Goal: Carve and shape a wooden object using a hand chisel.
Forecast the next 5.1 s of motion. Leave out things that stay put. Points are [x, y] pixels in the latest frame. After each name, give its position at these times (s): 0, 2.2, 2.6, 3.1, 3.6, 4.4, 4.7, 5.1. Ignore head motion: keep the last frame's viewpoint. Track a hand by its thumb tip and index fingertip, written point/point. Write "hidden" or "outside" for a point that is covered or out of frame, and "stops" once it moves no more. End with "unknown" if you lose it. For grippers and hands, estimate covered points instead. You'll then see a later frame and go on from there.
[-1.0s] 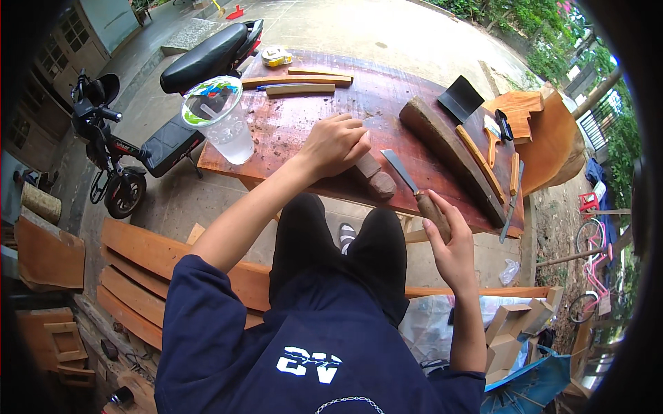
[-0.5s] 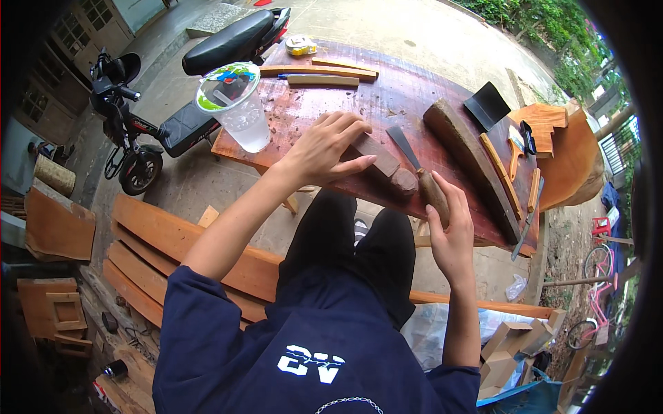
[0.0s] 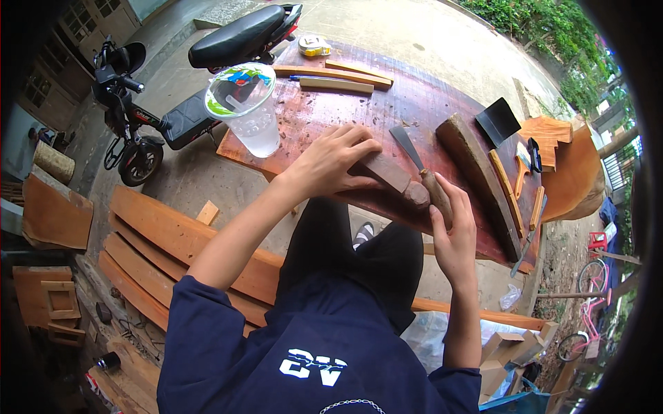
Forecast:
brown wooden workpiece with carved knob: [387, 174] hidden [297, 56] [283, 67] stops
wooden-handled chisel: [424, 173] [385, 57] [395, 51] [379, 56] [364, 50] [375, 35] stops
long dark wooden mallet club: [484, 182] [484, 182] [484, 182] [484, 182] [484, 182] [488, 187] [508, 215] [533, 210]
left hand: [377, 183]/[380, 147] [307, 38]/[288, 36] [286, 64]/[283, 41] [276, 71]/[276, 51] [315, 51]/[309, 27] [380, 44]/[371, 28] stops
right hand: [441, 208]/[443, 176] [397, 67]/[398, 59] [406, 65]/[410, 56] [404, 57]/[393, 36] [394, 42]/[372, 27] [459, 146]/[476, 113] [476, 204]/[503, 160] [508, 183]/[534, 162]

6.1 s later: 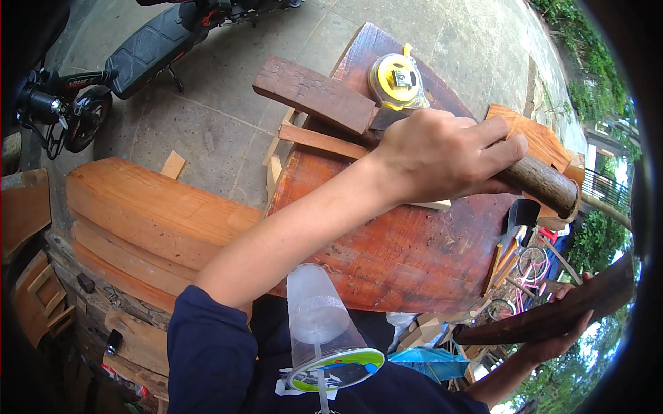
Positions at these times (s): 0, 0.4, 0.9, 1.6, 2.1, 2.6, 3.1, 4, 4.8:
brown wooden workpiece with carved knob: [326, 99] [326, 99] [326, 99] [326, 99] [326, 99] [326, 99] [326, 99] [326, 99] [509, 363]
wooden-handled chisel: [502, 166] [496, 168] [498, 173] [486, 164] [469, 154] [439, 129] [438, 110] [467, 100] outside
long dark wooden mallet club: [554, 316] [548, 284] [548, 299] [524, 272] [516, 259] [475, 227] [491, 238] [488, 293] [488, 293]
left hand: [507, 193]/[518, 144] [504, 187]/[507, 137] [502, 181]/[501, 142] [489, 184]/[490, 138] [477, 180]/[478, 137] [457, 158]/[458, 121] [459, 139]/[459, 109] [478, 155]/[469, 92] unknown
right hand: [592, 312]/[589, 276] [570, 289]/[577, 250] [580, 281]/[571, 244] [552, 265]/[549, 230] [523, 250]/[552, 214] [462, 234]/[496, 200] [475, 225]/[511, 208] [363, 159]/[400, 110] [521, 350]/[556, 323]

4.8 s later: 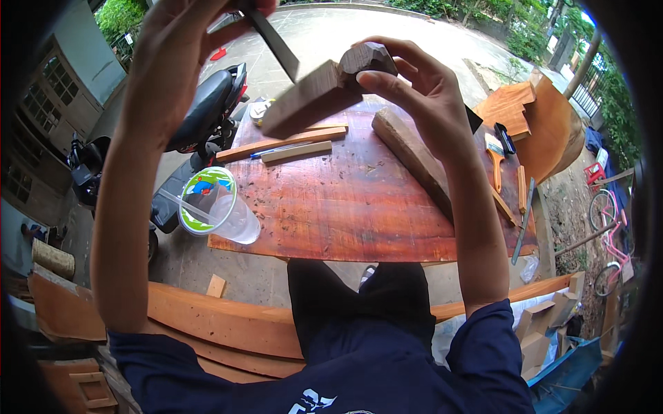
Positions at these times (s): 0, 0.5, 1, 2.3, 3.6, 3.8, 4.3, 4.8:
brown wooden workpiece with carved knob: [323, 91] [377, 184] [384, 199] [356, 198] stops
wooden-handled chisel: [259, 23] [338, 138] [353, 142] [408, 143] [433, 162] [438, 162] [417, 148] [425, 147]
long dark wooden mallet club: [425, 168] [425, 168] [425, 168] [435, 189] [552, 193] [552, 194] [550, 191] [577, 220]
left hand: outside [357, 129]/[353, 115] [382, 149]/[370, 123] [439, 141]/[411, 112] [453, 162]/[445, 133] [456, 164]/[449, 135] [445, 144]/[426, 118] [449, 143]/[434, 119]
right hand: [361, 87]/[358, 51] [390, 150]/[388, 133] [385, 209]/[397, 159] [449, 205]/[461, 173] [572, 188]/[548, 190] [571, 189]/[547, 192] [571, 191]/[548, 193] [607, 191]/[583, 182]

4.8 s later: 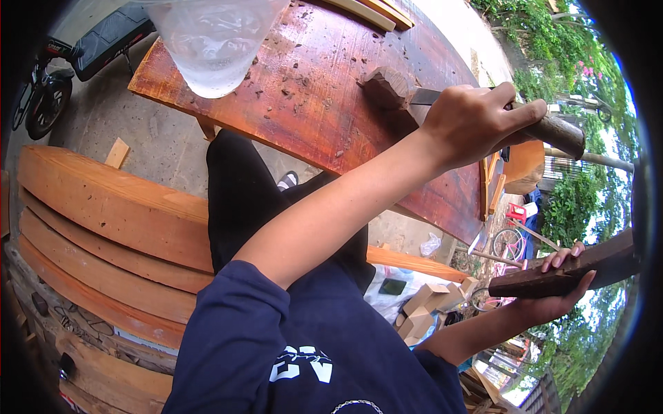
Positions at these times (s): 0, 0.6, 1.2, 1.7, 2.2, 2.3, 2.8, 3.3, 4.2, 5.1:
wooden-handled chisel: [508, 116] [508, 103] [508, 101] [504, 93] [506, 95] [507, 89] [506, 101] [500, 105] [494, 107] [488, 101]
long dark wooden mallet club: [570, 271] [587, 228] [586, 206] [592, 206] [596, 207] [592, 233] [586, 240] [573, 230] [563, 242] [572, 231]
left hand: [530, 135]/[542, 109] [534, 124]/[536, 90] [530, 121]/[532, 86] [530, 116]/[529, 81] [530, 113]/[528, 79] [533, 109]/[528, 73] [530, 123]/[530, 89] [522, 126]/[525, 95] [513, 127]/[520, 98] [504, 118]/[514, 90]
right hand: [596, 272]/[582, 249] [584, 248]/[573, 230] [585, 233]/[581, 216] [593, 228]/[580, 217] [595, 223]/[582, 205] [608, 228]/[586, 206] [608, 238]/[583, 216] [576, 240]/[554, 223] [571, 247]/[545, 231] [578, 241]/[549, 226]

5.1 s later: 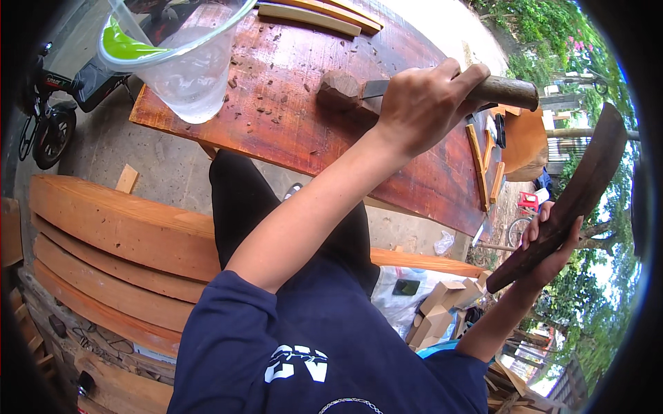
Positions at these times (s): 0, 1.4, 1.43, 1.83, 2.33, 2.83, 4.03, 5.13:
brown wooden workpiece with carved knob: [365, 106] [365, 106] [365, 106] [365, 106] [365, 106] [365, 106] [365, 106] [374, 81]
wooden-handled chisel: [461, 88] [448, 80] [446, 80] [442, 90] [449, 97] [436, 85] [439, 107] [397, 135]
long dark wooden mallet club: [572, 207] [523, 183] [532, 182] [528, 185] [490, 192] [501, 193] [478, 182] [468, 173]
left hand: [480, 101]/[485, 72] [470, 95]/[467, 66] [466, 93]/[464, 66] [462, 107]/[449, 85] [478, 111]/[459, 90] [454, 88]/[444, 74] [449, 114]/[454, 104] [398, 145]/[413, 103]
right hand: [580, 216]/[548, 205] [533, 197]/[529, 181] [541, 195]/[534, 181] [534, 203]/[524, 189] [499, 200]/[496, 185] [500, 220]/[502, 200] [480, 188]/[479, 180] [474, 182]/[468, 173]

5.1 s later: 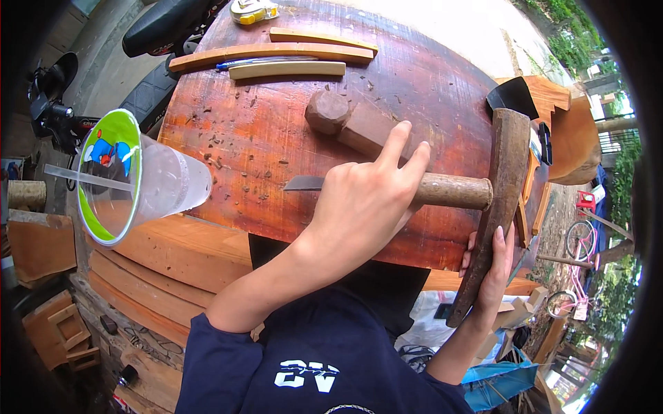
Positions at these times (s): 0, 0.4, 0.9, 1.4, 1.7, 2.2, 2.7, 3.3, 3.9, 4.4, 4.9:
brown wooden workpiece with carved knob: [368, 131] [411, 188] stops
wooden-handled chisel: [404, 187] [424, 241] [528, 166] [518, 159] [519, 160] [519, 150] [519, 154] [514, 172] [526, 173] [520, 203] [519, 198]
long dark wooden mallet club: [500, 212] [502, 215] [496, 248] [496, 248] [496, 250] [495, 247] [600, 253] [587, 262] [589, 279] [585, 291] [586, 289]
left hand: [407, 198]/[420, 147] [430, 242]/[452, 215] [552, 178]/[557, 145] [538, 167]/[545, 128] [539, 168]/[545, 128] [537, 158]/[547, 122] [533, 160]/[550, 130] [521, 174]/[544, 148] [536, 183]/[554, 162] [534, 209]/[554, 181] [536, 211]/[556, 176]
right hand: [504, 226]/[503, 209] [515, 228]/[499, 223] [519, 233]/[494, 230] [520, 234]/[491, 232] [520, 232]/[494, 230] [518, 231]/[495, 229] [603, 281]/[590, 242] [576, 291]/[575, 262] [583, 305]/[573, 269] [584, 318]/[573, 276] [588, 315]/[568, 276]

